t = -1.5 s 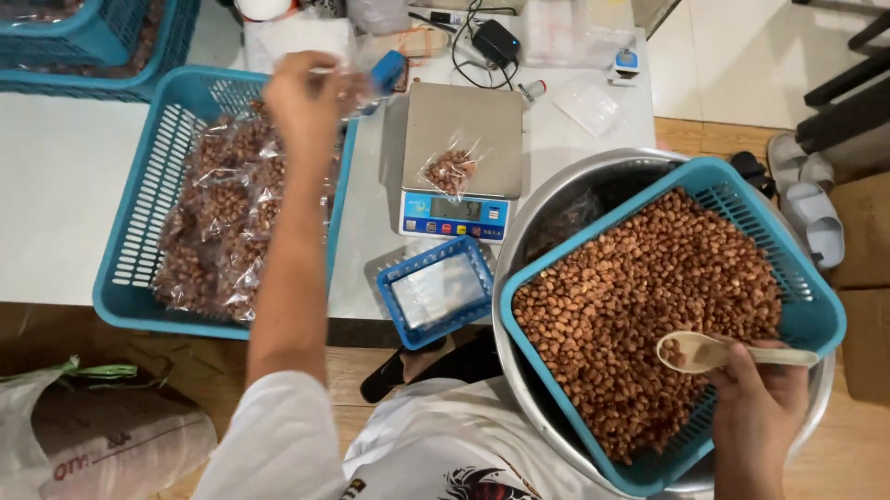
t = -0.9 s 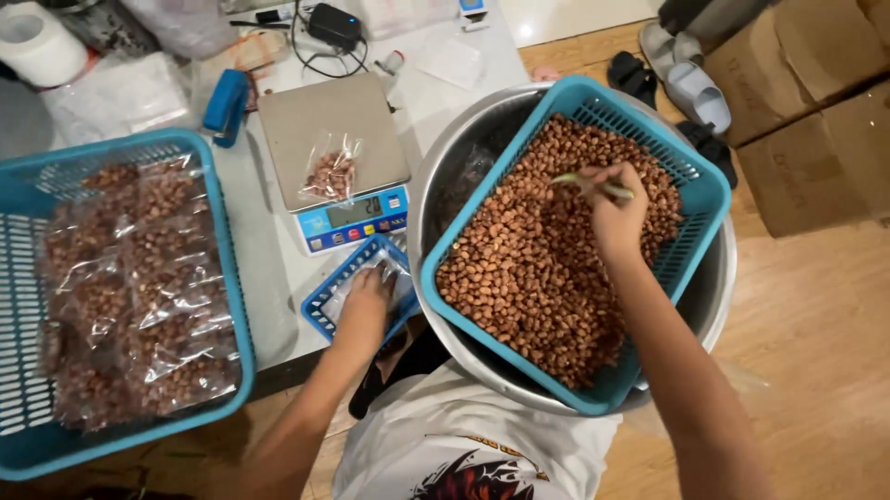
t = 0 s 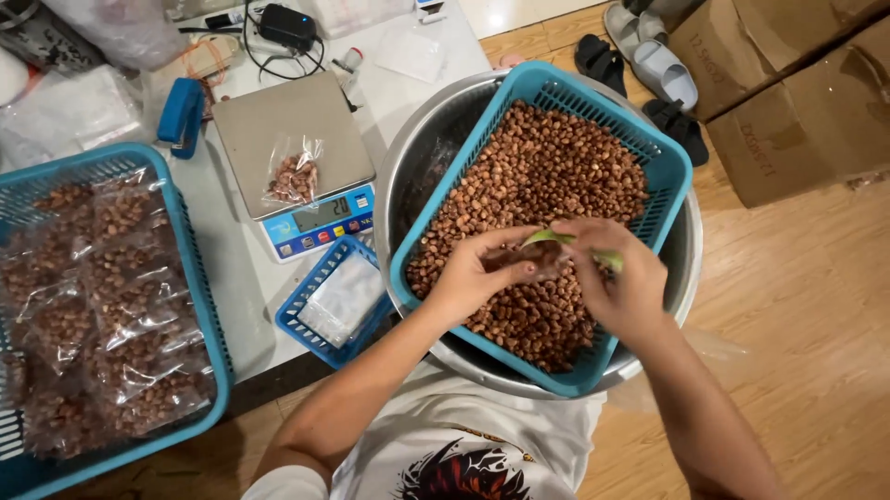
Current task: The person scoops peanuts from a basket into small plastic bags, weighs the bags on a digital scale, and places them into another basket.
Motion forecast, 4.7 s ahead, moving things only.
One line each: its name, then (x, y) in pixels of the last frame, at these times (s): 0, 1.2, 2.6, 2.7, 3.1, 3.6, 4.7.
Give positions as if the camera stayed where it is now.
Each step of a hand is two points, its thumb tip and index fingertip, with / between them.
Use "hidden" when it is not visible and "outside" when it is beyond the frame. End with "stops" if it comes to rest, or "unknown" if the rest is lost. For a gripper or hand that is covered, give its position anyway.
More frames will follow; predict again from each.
cream plastic spoon: (567, 244) (575, 245) (546, 275) (557, 274) (587, 283) (601, 289) (608, 297)
small clear peanut bag: (293, 175) (293, 175) (464, 317) (390, 251) (261, 137) (439, 297) hidden
small clear peanut bag: (528, 261) (360, 186) (290, 171) stops
left hand: (536, 263)/(537, 227) (326, 163)/(341, 169) (467, 281)/(486, 290) (374, 213)/(396, 223) (260, 131)/(251, 121) (411, 284)/(445, 281) (282, 262)/(288, 245)
right hand: (580, 240)/(581, 243) (590, 236)/(609, 236) (557, 263)/(571, 260) (570, 264)/(586, 260) (600, 275)/(621, 271) (610, 284)/(641, 284) (608, 291)/(621, 284)

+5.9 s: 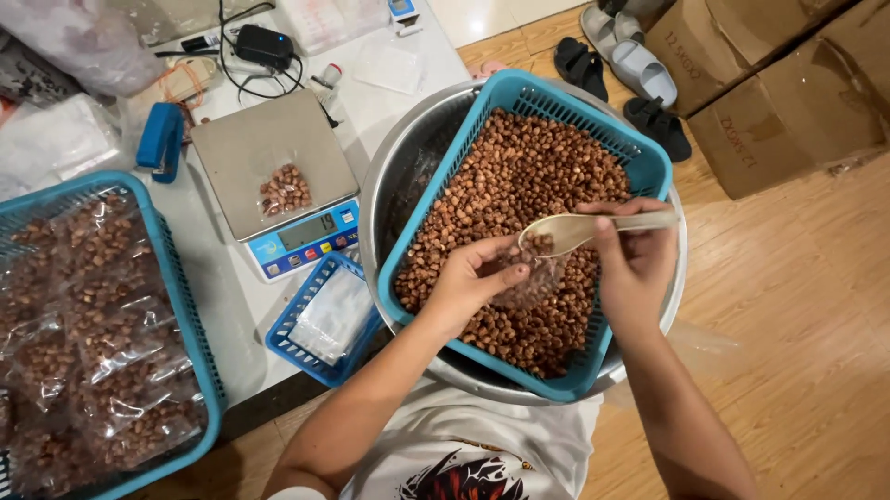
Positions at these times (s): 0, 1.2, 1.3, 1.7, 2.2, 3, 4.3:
cream plastic spoon: (590, 229) (580, 265) (568, 266) (543, 191) (536, 253) (591, 216) (576, 241)
small clear peanut bag: (284, 186) (17, 243) (44, 238) (23, 240) (23, 240) (23, 240) hidden
small clear peanut bag: (528, 275) (283, 184) (283, 184) (283, 184) (283, 184) (283, 184) outside
small clear peanut bag: hidden hidden hidden (337, 302) (346, 284) (510, 269) (276, 184)
left hand: (534, 268)/(531, 240) (37, 204)/(19, 205) (92, 209)/(66, 211) (337, 310)/(341, 295) (341, 256)/(343, 249) (506, 261)/(503, 240) (41, 222)/outside
right hand: (599, 216)/(615, 213) (586, 255)/(601, 250) (576, 251)/(592, 252) (563, 190)/(564, 179) (541, 247)/(555, 237) (602, 204)/(625, 200) (588, 229)/(603, 231)

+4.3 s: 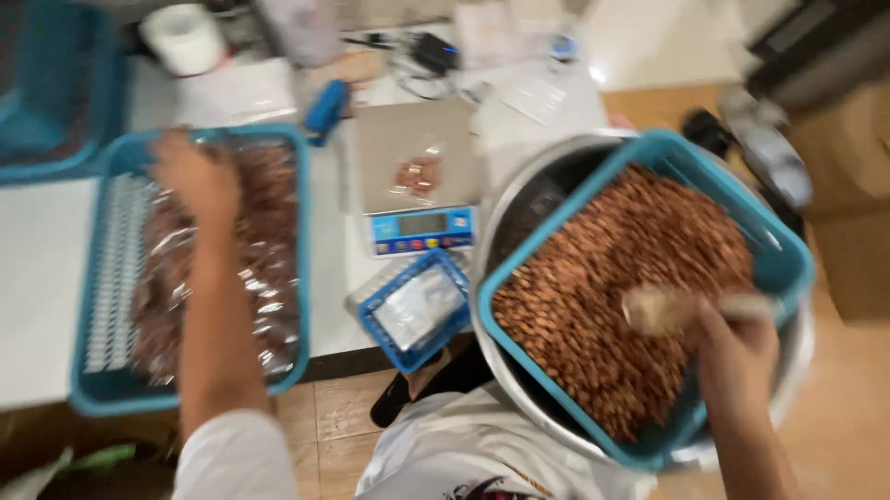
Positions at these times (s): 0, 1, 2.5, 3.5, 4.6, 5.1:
cream plastic spoon: (688, 308) (686, 292) (715, 326) (635, 305) (715, 329) (700, 353)
small clear peanut bag: (417, 172) (417, 172) (296, 132) hidden hidden hidden
small clear peanut bag: hidden (543, 287) (414, 185) (414, 185) (414, 185) (378, 132)
small clear peanut bag: hidden hidden hidden (428, 295) (500, 227) (410, 182)
left hand: (224, 150)/(196, 133) (539, 280)/(541, 268) (296, 130)/(275, 105) (437, 308)/(445, 306) (508, 198)/(510, 199) (388, 130)/(377, 121)
right hand: (706, 300)/(722, 308) (700, 288)/(722, 284) (729, 310)/(742, 314) (628, 304)/(644, 301) (736, 331)/(759, 336) (717, 350)/(741, 354)

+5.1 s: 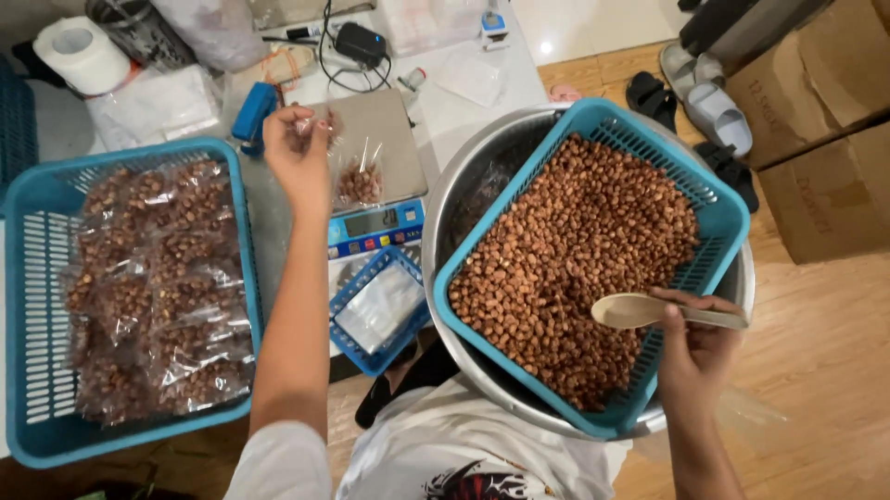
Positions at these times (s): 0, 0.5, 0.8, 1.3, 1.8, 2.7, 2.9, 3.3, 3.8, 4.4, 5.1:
cream plastic spoon: (658, 311) (588, 285) (584, 307) (585, 316) (639, 315) (624, 317) (594, 341) (637, 342) (635, 327) (612, 258) (602, 292)
small clear peanut bag: (314, 129) (528, 350) (549, 382) (546, 387) (343, 160) (516, 374) (506, 370) (98, 220) hidden hidden hidden
small clear peanut bag: hidden hidden hidden hidden hidden hidden hidden hidden (391, 293) (463, 266) (492, 255)
left hand: (324, 126)/(310, 117) (524, 315)/(549, 303) (565, 356)/(572, 343) (556, 350)/(580, 354) (353, 150)/(368, 165) (515, 357)/(540, 337) (504, 358)/(520, 338) (147, 239)/(135, 217) (397, 308)/(397, 295) (465, 265)/(459, 254) (497, 235)/(491, 230)
right hand: (673, 306)/(694, 307) (607, 275)/(623, 276) (601, 296)/(614, 295) (602, 306)/(619, 304) (654, 308)/(673, 310) (641, 315)/(659, 315) (608, 343)/(621, 353) (651, 324)/(663, 344) (638, 319)/(658, 309) (626, 249)/(641, 240) (617, 280)/(627, 279)

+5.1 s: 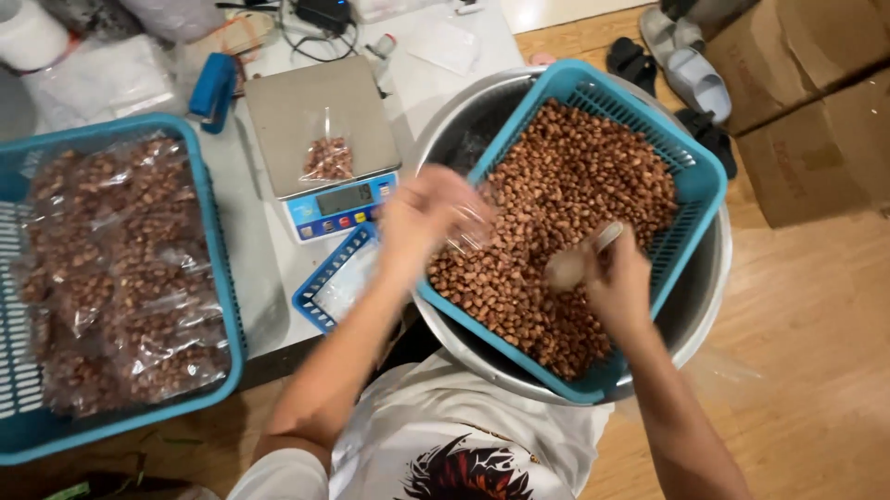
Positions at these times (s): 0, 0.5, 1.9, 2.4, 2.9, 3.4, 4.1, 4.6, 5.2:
cream plastic spoon: (581, 257) (599, 267) (595, 242) (632, 225) (630, 237) (618, 251) (619, 231) (661, 151) (606, 230)
small clear peanut bag: (328, 154) (270, 108) hidden hidden hidden hidden hidden hidden hidden
small clear peanut bag: (466, 222) (319, 152) (319, 152) (319, 152) (319, 152) (270, 114) (375, 267) (70, 202) hidden
small clear peanut bag: hidden hidden (396, 239) (565, 259) (379, 182) (320, 153) stops
left hand: (470, 201)/(464, 196) (273, 100)/(261, 93) (399, 227)/(392, 225) (563, 255)/(564, 228) (366, 146)/(388, 166) (276, 103)/(243, 82) (372, 244)/(386, 246) (95, 206)/(68, 175) (374, 266)/(385, 261)
right hand: (596, 243)/(606, 242) (610, 257)/(628, 248) (596, 232)/(614, 229) (634, 216)/(652, 217) (643, 221)/(660, 221) (630, 238)/(650, 233) (625, 217)/(653, 220) (673, 156)/(666, 147) (596, 229)/(600, 223)

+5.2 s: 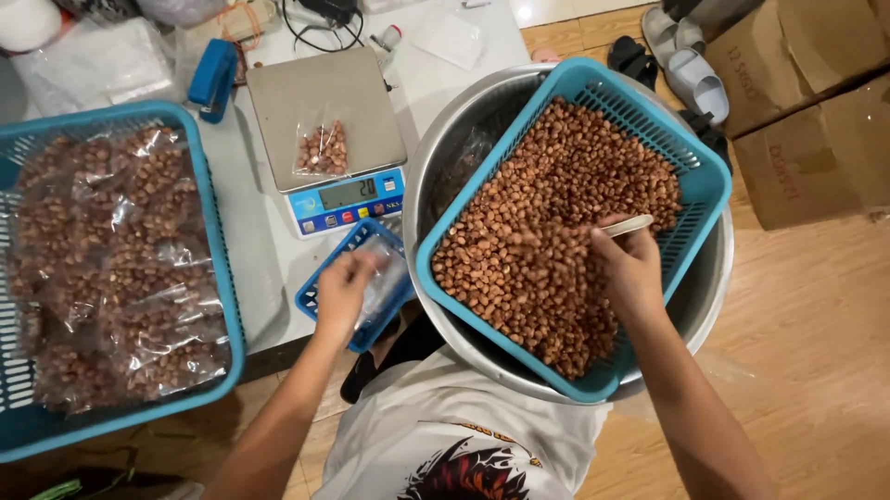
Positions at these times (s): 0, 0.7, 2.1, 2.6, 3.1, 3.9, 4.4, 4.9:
cream plastic spoon: (605, 233) (636, 227) (629, 212) (628, 207) (628, 252) (573, 256) (552, 266) (567, 267)
small clear peanut bag: (321, 146) (321, 146) (321, 146) (321, 146) (373, 194) (467, 281) (513, 339) (316, 127)
small clear peanut bag: (375, 264) (575, 304) (570, 254) (573, 269) (358, 157) (349, 152) stops
left hand: (372, 264)/(383, 260) (574, 255)/(572, 224) (559, 252)/(558, 221) (571, 253)/(569, 230) (338, 121)/(349, 125) (442, 239)/(465, 240) (525, 306)/(536, 304) (320, 125)/(329, 130)
right hand: (596, 232)/(599, 226) (648, 211)/(656, 211) (633, 196)/(649, 194) (648, 199)/(657, 195) (642, 245)/(649, 248) (596, 247)/(604, 250) (567, 254)/(577, 255) (590, 254)/(596, 257)

